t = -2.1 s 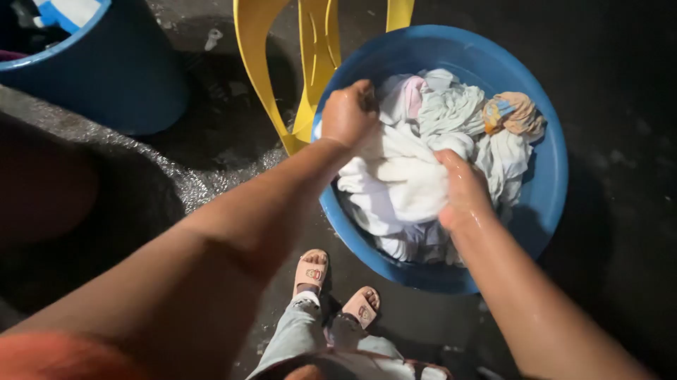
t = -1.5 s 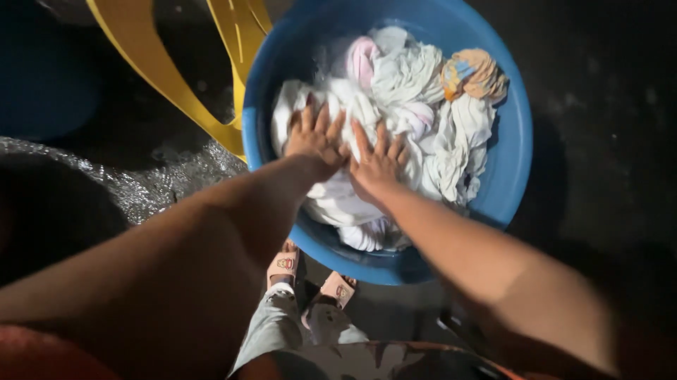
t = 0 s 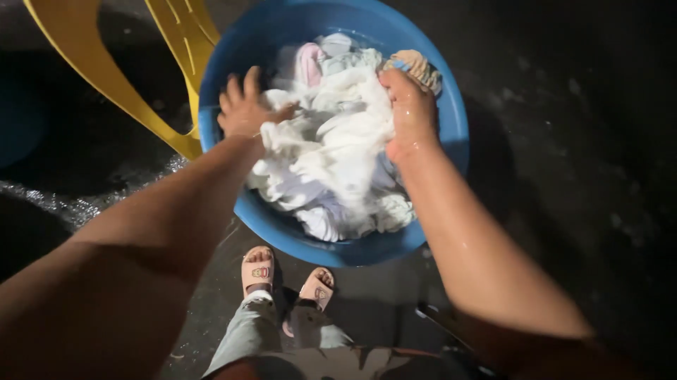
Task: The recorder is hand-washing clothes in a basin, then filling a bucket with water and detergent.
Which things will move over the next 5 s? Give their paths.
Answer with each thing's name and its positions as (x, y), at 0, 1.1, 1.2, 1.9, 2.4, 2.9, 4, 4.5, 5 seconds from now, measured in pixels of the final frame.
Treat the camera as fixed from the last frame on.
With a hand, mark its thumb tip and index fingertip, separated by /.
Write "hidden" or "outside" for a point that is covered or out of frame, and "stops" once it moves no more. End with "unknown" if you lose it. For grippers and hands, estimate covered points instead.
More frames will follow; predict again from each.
white garment: (333, 142) (344, 47) (345, 39) (334, 123) (333, 115) (330, 111) outside (311, 126) (301, 107)
left hand: (300, 114)/(266, 74) (293, 105)/(289, 69) (276, 64)/(271, 56) (322, 139)/(316, 102) (298, 122)/(293, 108) (279, 108)/(284, 94) unknown
right hand: (385, 85)/(382, 94) outside outside (322, 181)/(327, 152) (313, 146)/(307, 117) (308, 140)/(304, 103) outside (347, 126)/(348, 93) (309, 157)/(316, 102)

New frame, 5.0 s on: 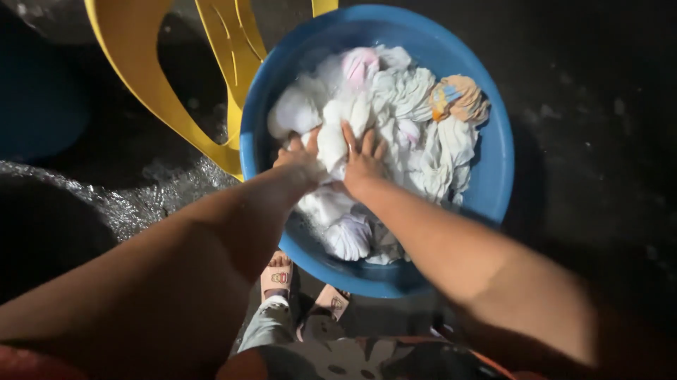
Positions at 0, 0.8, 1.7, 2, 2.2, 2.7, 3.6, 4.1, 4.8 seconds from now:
white garment: (333, 132) (321, 136) (333, 151) stops
left hand: (334, 182)/(315, 124) (307, 212)/(312, 176) (283, 279)/(279, 237) (272, 279)/(270, 238) (286, 282)/(284, 237) (307, 270)/(309, 221) (342, 268)/(359, 216) (347, 260)/(360, 206) (322, 278)/(326, 219)
right hand: (336, 179)/(347, 125) (327, 163)/(341, 104) (379, 211)/(375, 198) (394, 225)/(388, 212) (402, 227)/(399, 213) (421, 228)/(417, 217) (425, 217)/(418, 201) (432, 218)/(425, 205) (422, 193)/(423, 213)

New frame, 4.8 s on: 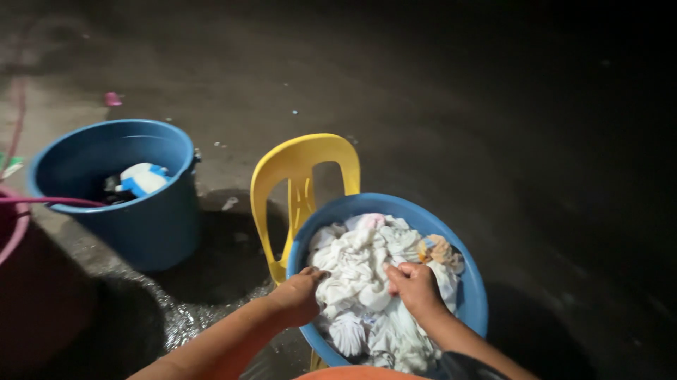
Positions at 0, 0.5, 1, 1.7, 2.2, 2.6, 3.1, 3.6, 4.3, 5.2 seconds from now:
pink water hose: (37, 199) (37, 199) (37, 199) (37, 199) (37, 199) (37, 199) (37, 199) outside outside outside
left hand: (318, 305)/(328, 273) (302, 314)/(310, 275) (274, 310)/(273, 268) (45, 330)/(43, 282) outside outside outside outside outside outside
right hand: (386, 269)/(389, 286) (373, 250)/(364, 264) (342, 249)/(333, 258) (143, 247)/(140, 253) (48, 243)/(49, 248) (42, 190)/(43, 197) (84, 179)/(92, 190) (91, 201)/(105, 211) (61, 200)/(69, 203) outside

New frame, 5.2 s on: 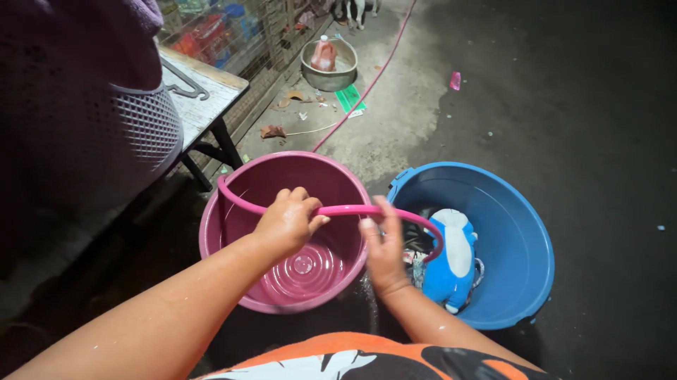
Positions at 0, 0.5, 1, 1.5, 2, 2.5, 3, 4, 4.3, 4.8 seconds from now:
pink water hose: (338, 210) (338, 251) (335, 282) (331, 251) (337, 229) (350, 277) (350, 256) (354, 273) (355, 278) (351, 294)
left hand: (327, 222)/(319, 211) (303, 255)/(298, 242) (256, 296)/(257, 283) (233, 276)/(239, 262) (263, 232)/(274, 217) (270, 258)/(277, 250) (281, 246)/(289, 232) (297, 262)/(305, 228) (303, 268)/(309, 235) (302, 280)/(306, 267)
right hand: (361, 228)/(371, 202) (475, 247)/(454, 243) (465, 236)/(449, 239) (447, 225)/(444, 228) (466, 222)/(457, 223) (499, 228)/(488, 226) (494, 229)/(486, 236) (480, 218)/(476, 214) (491, 231)/(481, 227) (473, 263)/(467, 268)

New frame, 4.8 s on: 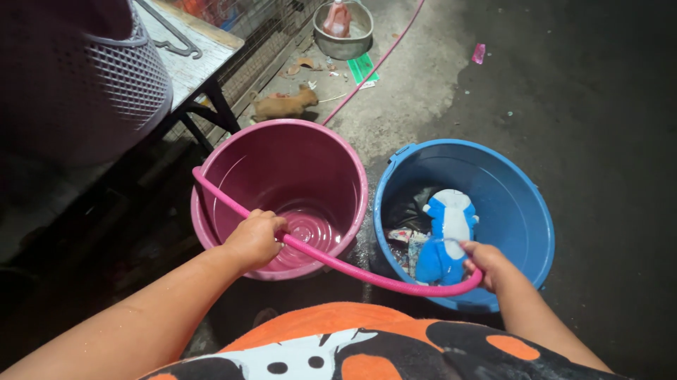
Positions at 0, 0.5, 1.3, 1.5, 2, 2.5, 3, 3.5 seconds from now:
pink water hose: (330, 262) (326, 261) (330, 261) (332, 261) (328, 268) (325, 271) (322, 274) (321, 276)
left hand: (280, 244)/(286, 232) (269, 245)/(273, 230) (271, 246)/(276, 234) (270, 245)/(277, 234) (271, 248)/(278, 237) (268, 249)/(278, 238) (265, 252)/(277, 243) (268, 254)/(279, 250)
right hand: (465, 242)/(459, 247) (471, 233)/(468, 228) (484, 232)/(481, 228) (483, 234)/(479, 231) (471, 257)/(468, 257) (464, 255)/(460, 253) (469, 249)/(464, 244) (473, 250)/(470, 247)

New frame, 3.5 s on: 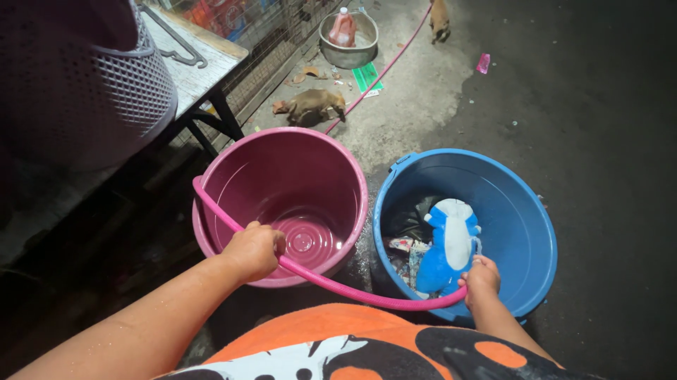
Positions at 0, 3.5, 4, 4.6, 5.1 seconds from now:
pink water hose: (323, 282) (305, 250) (296, 256) (279, 252) (273, 245)
left hand: (269, 258)/(281, 254) (330, 279)/(322, 264) (325, 269)/(316, 258) (323, 261)/(313, 259) (327, 265)/(326, 256)
right hand: (476, 259)/(473, 255) (443, 250)/(437, 250) (448, 239)/(439, 241) (481, 322)/(475, 324) (442, 346)/(439, 345)

